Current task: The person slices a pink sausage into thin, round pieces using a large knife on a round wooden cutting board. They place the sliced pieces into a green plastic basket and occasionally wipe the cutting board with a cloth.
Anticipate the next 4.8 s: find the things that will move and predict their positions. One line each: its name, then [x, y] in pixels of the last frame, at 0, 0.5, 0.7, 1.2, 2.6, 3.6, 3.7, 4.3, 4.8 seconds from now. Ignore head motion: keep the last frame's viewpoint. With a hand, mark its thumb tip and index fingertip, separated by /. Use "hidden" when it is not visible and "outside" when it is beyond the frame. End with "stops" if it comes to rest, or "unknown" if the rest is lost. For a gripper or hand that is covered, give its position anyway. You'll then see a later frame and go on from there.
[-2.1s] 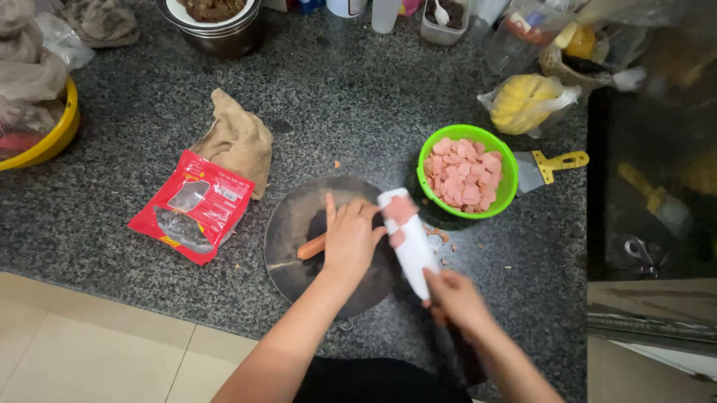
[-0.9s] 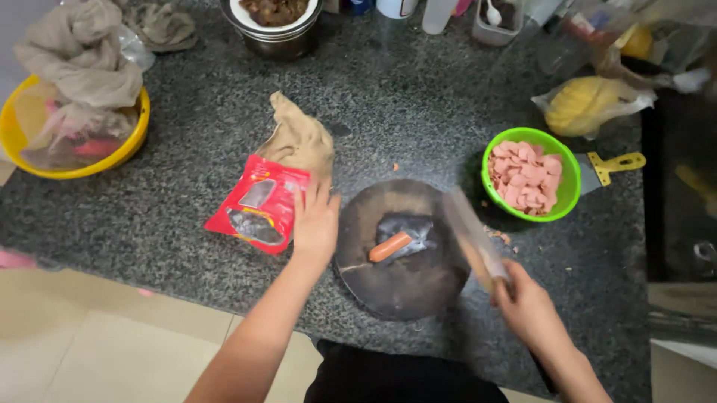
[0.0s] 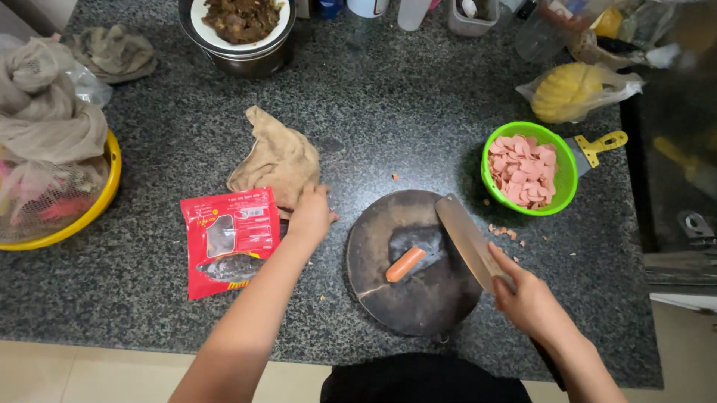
large steel cleaver knife: [476, 252] [478, 251] [477, 250] [487, 246] [479, 241] [471, 241] [470, 241] [469, 237] [476, 237]
left hand: [337, 219]/[329, 190] [336, 208]/[331, 199] [334, 203]/[329, 203] [251, 258]/[249, 253] [320, 293]/[320, 294] [202, 254]/[212, 242] [183, 245]/[186, 234] [191, 216]/[189, 220] [260, 250]/[250, 249]
right hand: [498, 282]/[488, 248] [499, 279]/[490, 246] [497, 278]/[490, 245] [514, 271]/[500, 239] [507, 263]/[490, 232] [497, 271]/[485, 232] [499, 272]/[485, 234] [493, 268]/[483, 231] [499, 265]/[489, 231]

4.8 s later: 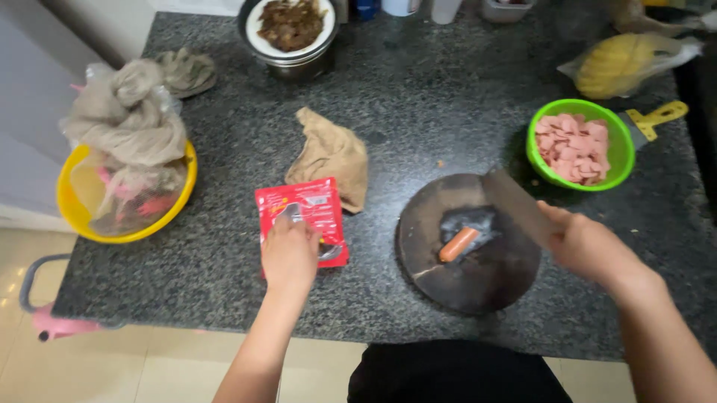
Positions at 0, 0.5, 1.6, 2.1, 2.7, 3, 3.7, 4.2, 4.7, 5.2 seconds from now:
large steel cleaver knife: [527, 213] [528, 224] [651, 262] [561, 241] [657, 246] [704, 267] outside [673, 225] [703, 210] outside
red plastic sausage packet: [303, 219] [303, 219] [303, 219] [303, 219] [319, 190] [579, 141] [665, 169] stops
green plastic basket of sausage slices: [580, 144] [580, 144] [580, 144] [580, 144] [580, 144] [580, 144] [580, 144] [561, 122] [552, 108] [552, 108]
left hand: [317, 234]/[309, 234] [438, 163]/[432, 159] [405, 160]/[406, 147] [298, 234]/[295, 234] [328, 189]/[320, 190] [584, 163]/[581, 155] [639, 186]/[642, 178] [540, 150]/[531, 153] [518, 181]/[513, 175] [656, 182]/[656, 177]
right hand: [554, 238]/[540, 206] [555, 256]/[545, 227] [673, 296]/[663, 294] [590, 274]/[587, 262] [668, 274]/[660, 268] [709, 295]/[696, 291] outside [692, 258]/[687, 255] [714, 241]/[704, 240] outside

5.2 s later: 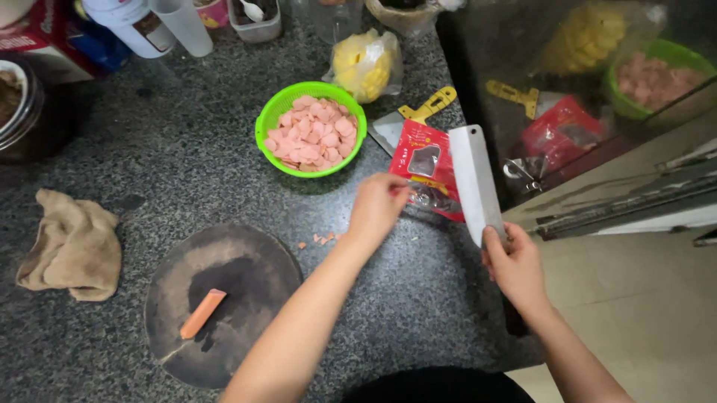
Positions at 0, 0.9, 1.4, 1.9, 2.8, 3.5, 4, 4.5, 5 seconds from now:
large steel cleaver knife: [479, 196] [496, 160] stops
small pile of sausage scraps: [325, 238] [325, 238] [340, 240] [344, 242] [352, 246] [352, 247] hidden hidden hidden
left hand: [406, 191]/[407, 185] [303, 238]/[304, 238] [332, 248]/[331, 228] [356, 248]/[351, 244] [342, 230]/[344, 225] [342, 268]/[339, 250] [393, 219]/[399, 206] [401, 221]/[400, 206] [380, 240]/[384, 229]
right hand: [488, 231]/[486, 230] [496, 189]/[522, 158] stops

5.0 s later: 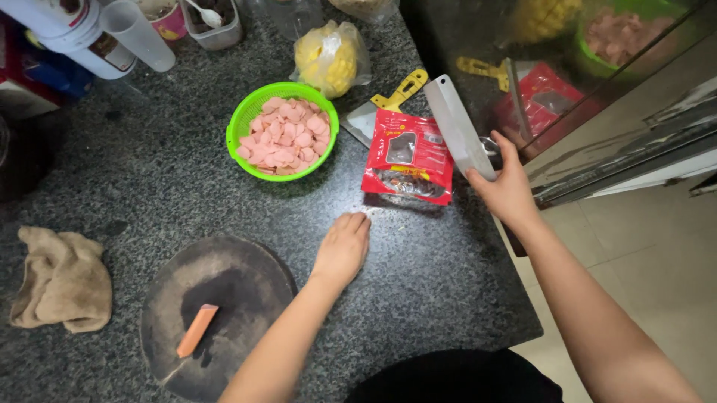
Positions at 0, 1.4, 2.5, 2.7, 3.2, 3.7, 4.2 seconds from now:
large steel cleaver knife: [464, 138] [463, 138] [463, 138] [463, 139] [463, 140] [464, 138] [462, 165]
small pile of sausage scraps: hidden [340, 270] [395, 198] [407, 183] stops
left hand: [365, 235]/[368, 223] [348, 281]/[348, 261] [400, 179]/[406, 181] [396, 177]/[405, 174] [362, 212]/[362, 210] [350, 274]/[344, 277] [402, 184]/[408, 173]
right hand: [472, 170]/[494, 133] [471, 168]/[493, 132] [471, 170]/[494, 134] [468, 175]/[492, 134] [468, 175]/[493, 135] [467, 173]/[493, 134] [464, 207]/[473, 192]

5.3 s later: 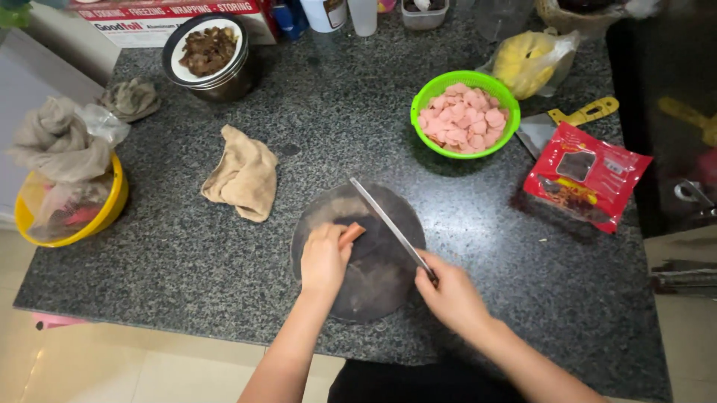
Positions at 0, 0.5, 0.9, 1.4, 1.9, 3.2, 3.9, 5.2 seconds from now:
large steel cleaver knife: [398, 233] [387, 216] [369, 225] [367, 225] [372, 239] [361, 219] [371, 238] [371, 239]
pink sausage piece: [347, 236] [363, 228] hidden hidden hidden hidden hidden hidden
left hand: [349, 245]/[347, 236] [371, 230]/[370, 232] [362, 232]/[361, 237] [360, 229]/[361, 239] [366, 223]/[363, 237] [366, 222]/[363, 236] [366, 215]/[365, 234] [363, 227]/[361, 238]
right hand: [420, 272]/[407, 253] [417, 260]/[409, 234] [397, 272]/[390, 245] [392, 271]/[389, 245] [402, 289]/[397, 260] [387, 263]/[384, 240] [400, 284]/[393, 259] [401, 287]/[394, 263]

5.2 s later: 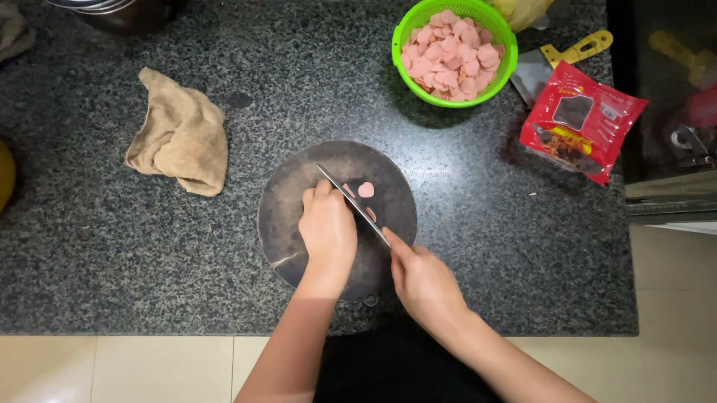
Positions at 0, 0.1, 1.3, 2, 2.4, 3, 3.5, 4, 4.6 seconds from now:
large steel cleaver knife: [356, 208] [356, 207] [355, 206] [344, 190] [363, 200] [356, 207] [339, 183] [353, 205] [339, 185]
right hand: [395, 261]/[385, 233] [396, 260]/[385, 233] [391, 255]/[381, 230] [377, 236]/[367, 212] [392, 248]/[381, 223] [393, 256]/[383, 234] [371, 226]/[363, 207] [392, 255]/[381, 234] [369, 228]/[361, 208]

